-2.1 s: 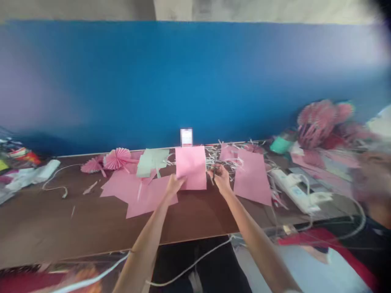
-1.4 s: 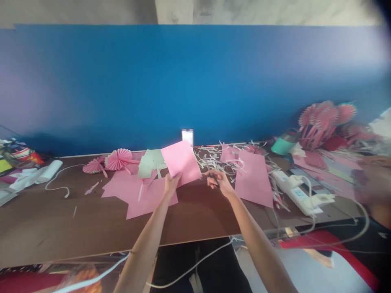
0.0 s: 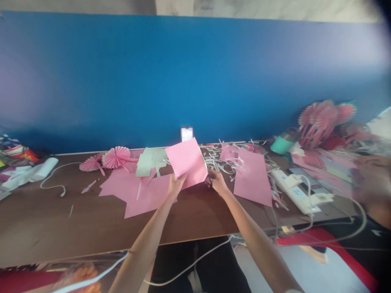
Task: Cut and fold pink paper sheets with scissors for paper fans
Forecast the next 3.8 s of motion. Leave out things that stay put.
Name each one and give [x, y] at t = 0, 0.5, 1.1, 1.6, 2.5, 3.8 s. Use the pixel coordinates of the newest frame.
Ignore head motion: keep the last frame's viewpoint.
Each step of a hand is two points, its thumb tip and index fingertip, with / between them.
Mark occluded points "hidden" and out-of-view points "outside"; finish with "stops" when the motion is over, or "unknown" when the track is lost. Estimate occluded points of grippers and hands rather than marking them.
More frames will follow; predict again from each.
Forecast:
pink paper sheet: [187, 163] [187, 171] [186, 170] [184, 168] [185, 168] [191, 173]
black-handled scissors: [208, 178] [207, 179] [206, 178] [205, 179] [205, 178] [219, 170]
left hand: [188, 174]/[187, 170] [182, 171]/[182, 169] [182, 171]/[180, 167] [180, 170]/[179, 165] [182, 171]/[181, 166] [187, 175]/[187, 172]
right hand: [207, 179]/[203, 175] [206, 181]/[202, 177] [206, 181]/[202, 177] [205, 184]/[200, 177] [205, 184]/[201, 179] [214, 170]/[217, 167]

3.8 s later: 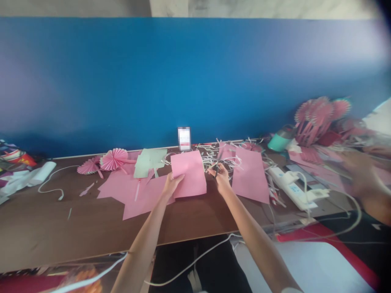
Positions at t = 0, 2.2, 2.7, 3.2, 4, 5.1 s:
black-handled scissors: [216, 169] [205, 176] [205, 176] [204, 175] [204, 177] [204, 179]
right hand: [211, 169]/[214, 166] [202, 176]/[199, 173] [201, 177]/[198, 174] stops

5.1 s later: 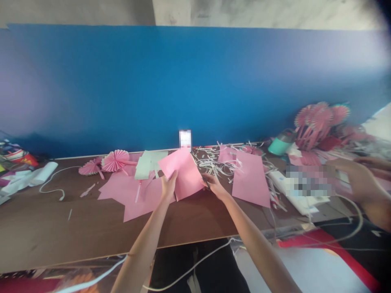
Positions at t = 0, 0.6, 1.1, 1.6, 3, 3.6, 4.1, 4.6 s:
black-handled scissors: [205, 181] [203, 182] [205, 181] [205, 181] [202, 178] [203, 178] [215, 171] [209, 173]
left hand: [177, 172]/[176, 171] [178, 171]/[176, 168] [179, 172]/[177, 169] [179, 172]/[178, 171] [181, 174]/[182, 177] [182, 173]/[182, 176] stops
right hand: [201, 182]/[198, 178] [201, 182]/[198, 178] [202, 181]/[199, 178] [203, 180]/[200, 178] [201, 178]/[198, 175] [202, 178]/[198, 175] [212, 172]/[210, 167] [205, 175]/[206, 170]

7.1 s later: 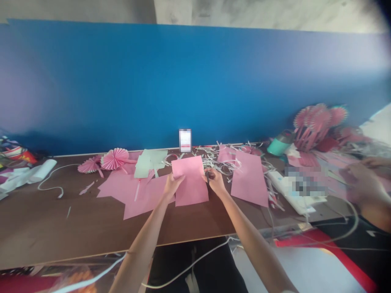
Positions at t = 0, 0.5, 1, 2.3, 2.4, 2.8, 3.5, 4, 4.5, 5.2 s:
pink paper sheet: [190, 181] [185, 191] [184, 199] [185, 199] [184, 199] [183, 201] [184, 201] [182, 205] [187, 208] [188, 206]
black-handled scissors: [208, 173] [199, 180] [199, 177] [199, 177] [199, 176] [200, 177] [197, 180] [191, 181] [194, 181] [204, 181]
left hand: [184, 175]/[181, 170] [194, 180]/[190, 165] [180, 172]/[184, 167] [179, 176]/[176, 172] [182, 178]/[177, 172] [182, 180]/[178, 177] [178, 179]/[179, 171] [178, 180]/[187, 176] [185, 184]/[190, 182] [188, 184]/[189, 184]
right hand: [204, 176]/[204, 172] [200, 185]/[195, 180] [203, 182]/[197, 175] [201, 182]/[198, 176] [201, 182]/[198, 176] [200, 182]/[199, 176] [194, 185]/[194, 178] [192, 189]/[190, 176] [195, 185]/[192, 178] [202, 186]/[201, 179]

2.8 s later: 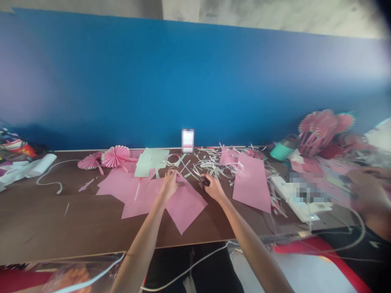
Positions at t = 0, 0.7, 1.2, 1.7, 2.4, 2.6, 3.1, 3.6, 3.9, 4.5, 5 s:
pink paper sheet: [184, 203] [185, 202] [183, 206] [188, 210] [189, 208] [191, 208] [190, 205] [191, 204] [191, 204] [191, 202] [188, 201]
black-handled scissors: [202, 179] [199, 182] [193, 182] [196, 183] [206, 183] [206, 186] [198, 184] [206, 185] stops
left hand: [184, 181]/[180, 178] [179, 180]/[181, 172] [180, 181]/[188, 177] [187, 185]/[192, 184] [190, 185]/[191, 185] [191, 186]/[189, 185] [189, 186]/[189, 184] [188, 184]/[190, 185] [188, 183]/[188, 185] [187, 181]/[187, 181] [184, 180]/[186, 180]
right hand: [202, 184]/[201, 177] [196, 187]/[196, 180] [193, 190]/[192, 177] [197, 187]/[194, 179] [204, 188]/[203, 181] [203, 190]/[202, 183] [201, 190]/[194, 181] [211, 190]/[206, 184] stops

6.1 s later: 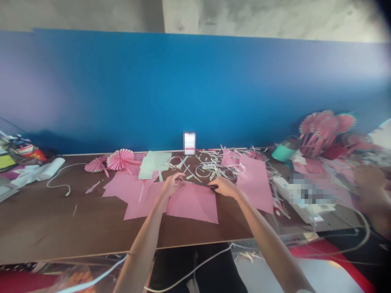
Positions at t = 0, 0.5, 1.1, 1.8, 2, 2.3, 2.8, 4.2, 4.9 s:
right hand: [216, 189]/[207, 188] [217, 189]/[208, 186] [214, 188]/[206, 186] [212, 188]/[204, 186] [214, 188]/[205, 186] [212, 188]/[204, 187] [211, 188]/[203, 187] [212, 189]/[204, 187] [209, 186]/[202, 182]

